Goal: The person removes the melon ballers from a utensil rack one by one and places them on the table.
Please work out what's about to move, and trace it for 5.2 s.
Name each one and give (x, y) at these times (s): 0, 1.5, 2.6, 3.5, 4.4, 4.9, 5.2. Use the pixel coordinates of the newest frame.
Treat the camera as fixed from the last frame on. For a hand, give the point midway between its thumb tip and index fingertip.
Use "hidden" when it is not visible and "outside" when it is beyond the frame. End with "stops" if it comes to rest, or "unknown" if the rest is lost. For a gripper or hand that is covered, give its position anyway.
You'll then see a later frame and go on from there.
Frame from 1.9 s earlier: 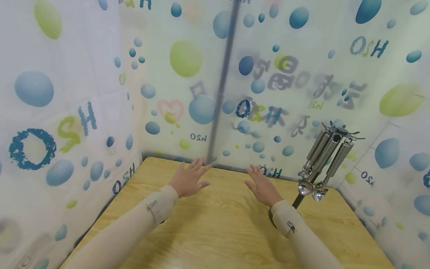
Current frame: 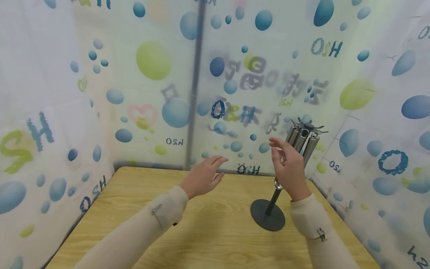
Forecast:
steel melon baller: (298, 146) (298, 146) (298, 146) (298, 146) (296, 155) stops
left hand: (223, 167) (237, 172) (265, 164) (283, 158) (292, 152) stops
right hand: (268, 144) (313, 123) stops

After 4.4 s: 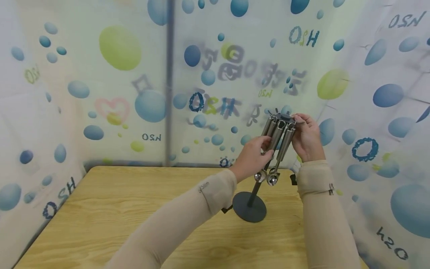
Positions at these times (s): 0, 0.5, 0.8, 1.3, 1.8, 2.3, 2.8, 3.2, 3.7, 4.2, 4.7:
steel melon baller: (271, 148) (272, 149) (271, 150) (269, 150) (265, 152) (247, 161) (234, 182) (230, 192) (226, 199) (225, 203) (224, 204)
left hand: (270, 144) (272, 144) (272, 144) (271, 144) (265, 144) (249, 151) (235, 170) (230, 182) (224, 189) (221, 193) (219, 194)

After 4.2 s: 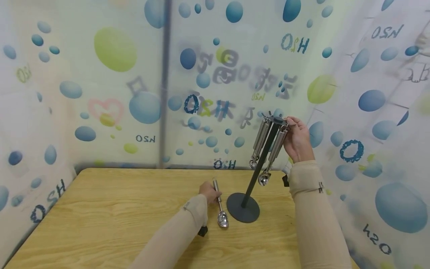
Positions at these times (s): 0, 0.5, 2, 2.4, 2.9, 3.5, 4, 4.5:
steel melon baller: (220, 203) (219, 205) (217, 188) stops
steel melon baller: (275, 152) (275, 152) (275, 152) (275, 152) (275, 152) (278, 153) (274, 156) (263, 160)
left hand: (216, 194) (213, 195) (266, 158) (272, 149) (275, 146) (278, 147) (275, 149) (264, 151)

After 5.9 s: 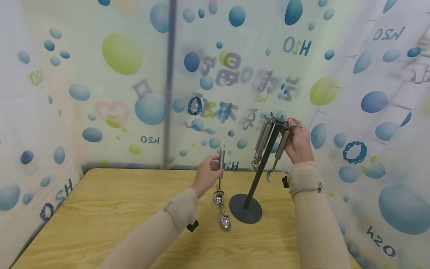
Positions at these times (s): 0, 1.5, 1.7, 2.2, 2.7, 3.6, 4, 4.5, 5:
steel melon baller: (220, 174) (212, 207) (211, 207) (212, 207) (210, 191) stops
left hand: (219, 164) (207, 197) (207, 199) (207, 198) (239, 171) (276, 153) (279, 152) (283, 154) (286, 155)

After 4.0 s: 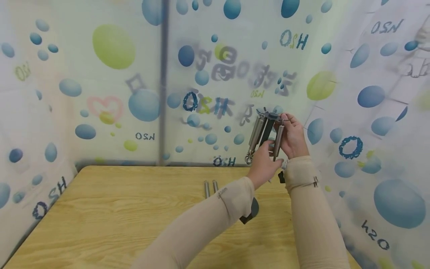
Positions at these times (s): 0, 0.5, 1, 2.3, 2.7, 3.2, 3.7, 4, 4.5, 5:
steel melon baller: (276, 152) (276, 155) (277, 155) (260, 174) (251, 178) (232, 184) (212, 186) (201, 188) (192, 197) (188, 200)
left hand: (276, 149) (280, 151) (282, 152) (265, 167) (256, 168) (240, 173) (219, 174) (208, 176) (199, 181) (194, 184)

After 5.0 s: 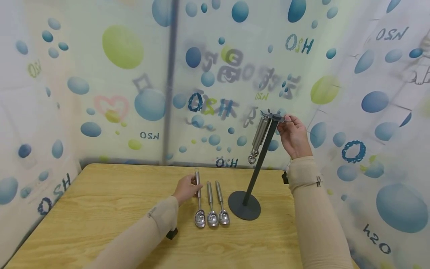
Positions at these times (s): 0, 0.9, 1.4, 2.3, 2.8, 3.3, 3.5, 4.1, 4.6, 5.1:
steel melon baller: (199, 198) (198, 203) (204, 224) stops
left hand: (197, 184) (196, 192) (197, 183) (243, 149) (252, 144) (256, 142) (258, 142) (258, 141) (255, 138) (253, 137)

